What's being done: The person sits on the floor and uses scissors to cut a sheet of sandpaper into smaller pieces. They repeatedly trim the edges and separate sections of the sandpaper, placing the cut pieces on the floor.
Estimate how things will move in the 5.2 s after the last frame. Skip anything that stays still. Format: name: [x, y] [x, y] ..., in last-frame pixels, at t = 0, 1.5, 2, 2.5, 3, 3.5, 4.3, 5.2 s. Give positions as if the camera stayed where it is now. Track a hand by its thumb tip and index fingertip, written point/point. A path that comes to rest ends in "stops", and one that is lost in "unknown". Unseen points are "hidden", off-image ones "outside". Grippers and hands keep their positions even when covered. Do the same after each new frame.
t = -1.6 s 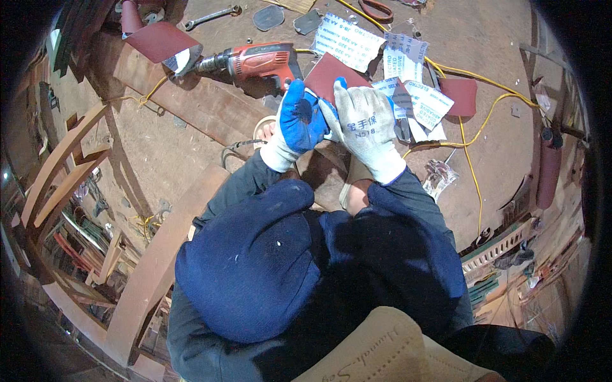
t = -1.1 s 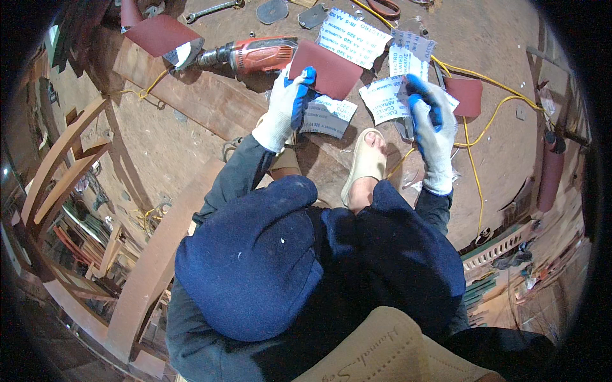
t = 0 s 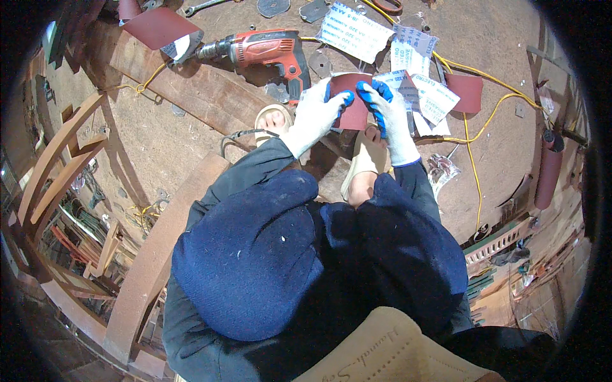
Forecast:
red-handled scissors: [388, 6] outside outside [399, 94] [390, 89] [388, 83] [379, 88] [379, 89]
maroon sandpaper sheet with printed back: [350, 99] outside outside [363, 10] [362, 21] [356, 22] [342, 29] [348, 30]
left hand: [350, 97]/[343, 88] outside outside [366, 38]/[369, 43] [363, 51]/[364, 53] [357, 50]/[360, 51] [343, 58]/[347, 62] [326, 48]/[326, 42]
right hand: [362, 87]/[362, 87] outside outside [401, 96]/[388, 88] [384, 112]/[390, 76] [379, 102]/[380, 89] [366, 112]/[362, 96] [382, 108]/[372, 88]

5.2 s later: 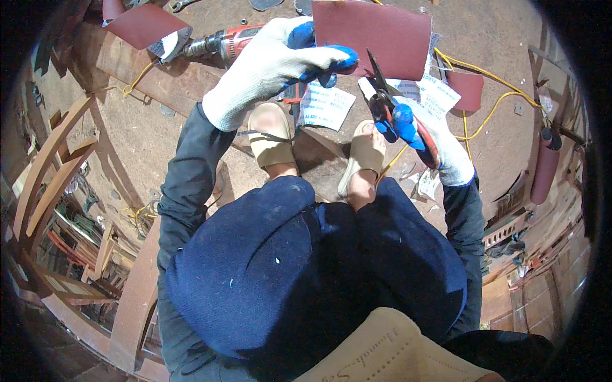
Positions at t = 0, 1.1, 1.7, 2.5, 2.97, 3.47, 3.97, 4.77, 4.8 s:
red-handled scissors: [394, 103] [387, 108] [397, 93] [392, 102] [386, 95] [404, 74] [435, 86] [385, 98] [385, 98]
maroon sandpaper sheet with printed back: [373, 38] [365, 49] [345, 27] [366, 41] [359, 39] [341, 27] [371, 67] [354, 43] [355, 43]
left hand: [346, 61]/[343, 51] [341, 69]/[343, 56] [328, 45]/[327, 40] [337, 57]/[336, 52] [339, 54]/[337, 54] [336, 53]/[331, 48] [323, 64]/[345, 48] [320, 61]/[331, 54] [319, 62]/[331, 55]
right hand: [398, 127]/[387, 102] [394, 132]/[386, 110] [397, 118]/[391, 90] [405, 121]/[389, 104] [400, 119]/[384, 98] [398, 83]/[393, 65] [396, 105]/[396, 78] [387, 114]/[378, 90] [386, 112]/[377, 88]

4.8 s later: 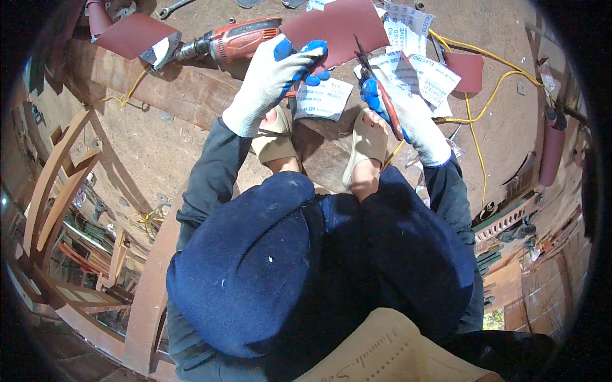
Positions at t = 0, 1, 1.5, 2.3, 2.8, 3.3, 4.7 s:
red-handled scissors: [378, 86] [369, 85] [370, 88] [371, 91] [335, 103] [395, 92] [380, 84]
maroon sandpaper sheet with printed back: [337, 31] [312, 19] [341, 32] [228, 54] [197, 112] stops
maroon sandpaper sheet with printed back: [322, 98] [322, 98] [322, 98] [322, 98] [322, 98] [337, 81] [340, 82]
left hand: [302, 54]/[315, 46] [296, 35]/[292, 44] [320, 43]/[313, 61] [212, 72]/[219, 69] [251, 129]/[229, 122] [274, 109]/[273, 94] [326, 116]/[323, 101]
right hand: [379, 100]/[368, 76] [373, 106]/[364, 82] [372, 106]/[364, 78] [366, 105]/[368, 84] [335, 98]/[336, 82] [383, 97]/[378, 83] [347, 88]/[364, 87]

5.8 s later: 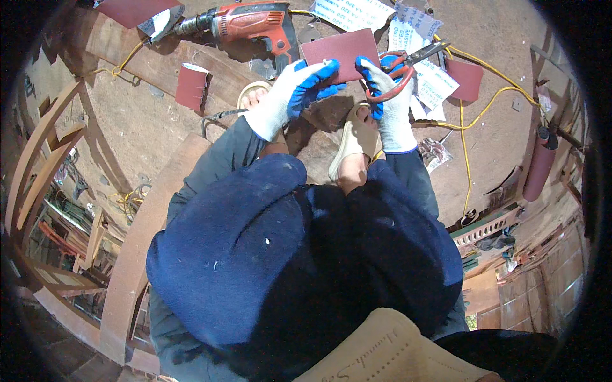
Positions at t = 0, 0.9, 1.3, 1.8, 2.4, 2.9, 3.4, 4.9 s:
red-handled scissors: [403, 68] [394, 67] [407, 70] [357, 88] [365, 83] [365, 87] [368, 85] [377, 85]
maroon sandpaper sheet with printed back: [340, 56] [334, 53] [346, 41] [320, 19] [329, 25] [329, 26] [333, 27] [352, 31]
left hand: [331, 67]/[335, 61] [328, 75]/[326, 66] [307, 75]/[305, 82] [312, 48]/[320, 46] [338, 51]/[344, 51] [338, 56]/[343, 60] [339, 57]/[347, 61] [316, 45]/[324, 42]
right hand: [364, 75]/[366, 61] [348, 92]/[355, 80] [368, 64]/[369, 69] [354, 102]/[343, 85] [363, 106]/[359, 83] [364, 105]/[356, 82] [363, 92]/[353, 77] [391, 101]/[376, 82]

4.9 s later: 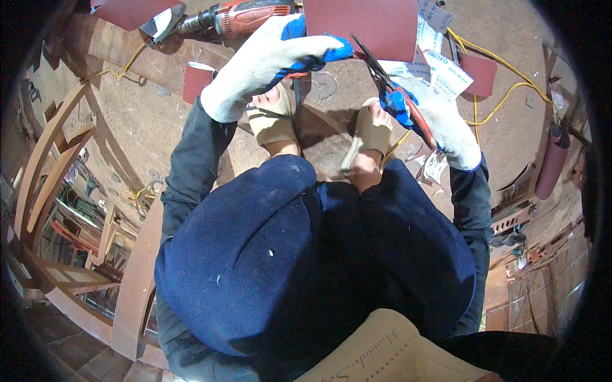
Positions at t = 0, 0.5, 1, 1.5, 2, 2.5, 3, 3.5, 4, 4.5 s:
red-handled scissors: [390, 88] [397, 78] [391, 84] [387, 83] [381, 83] [379, 86] [440, 81] [448, 115] [401, 118] [402, 113]
maroon sandpaper sheet with printed back: [361, 26] [356, 13] [358, 27] [353, 30] [348, 29] [342, 34] [358, 33] [376, 63] [335, 35] [368, 49]
left hand: [324, 48]/[333, 43] [332, 25]/[342, 30] [357, 51]/[364, 55] [357, 52]/[368, 61] [339, 45]/[350, 54] [321, 48]/[346, 54] [346, 51]/[355, 61] [333, 78]/[357, 69] [313, 61]/[319, 56] [345, 74]/[339, 74]
right hand: [405, 107]/[389, 85] [398, 110]/[388, 82] [383, 108]/[376, 79] [379, 96]/[364, 85] [373, 93]/[379, 62] [379, 90]/[386, 61] [388, 96]/[395, 68] [380, 116]/[382, 81] [399, 141]/[390, 109] [415, 132]/[398, 109]

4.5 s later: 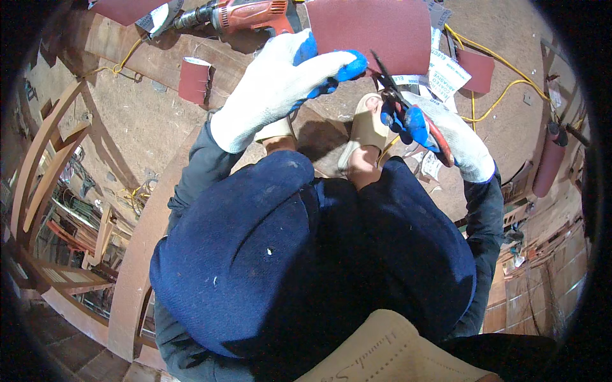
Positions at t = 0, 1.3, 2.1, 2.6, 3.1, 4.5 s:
red-handled scissors: [404, 103] [394, 101] [432, 67] [414, 85] [418, 108] [389, 98]
maroon sandpaper sheet with printed back: [369, 35] [363, 45] [359, 29] [306, 9] [353, 30] [356, 31]
left hand: [346, 59]/[338, 62] [346, 66]/[339, 74] [349, 51]/[349, 59] [298, 20]/[304, 40] [284, 28]/[329, 3] [344, 59]/[351, 52]
right hand: [416, 122]/[399, 99] [404, 123]/[386, 102] [378, 100]/[378, 70] [393, 96]/[408, 76] [414, 134]/[401, 110] [396, 103]/[377, 87]

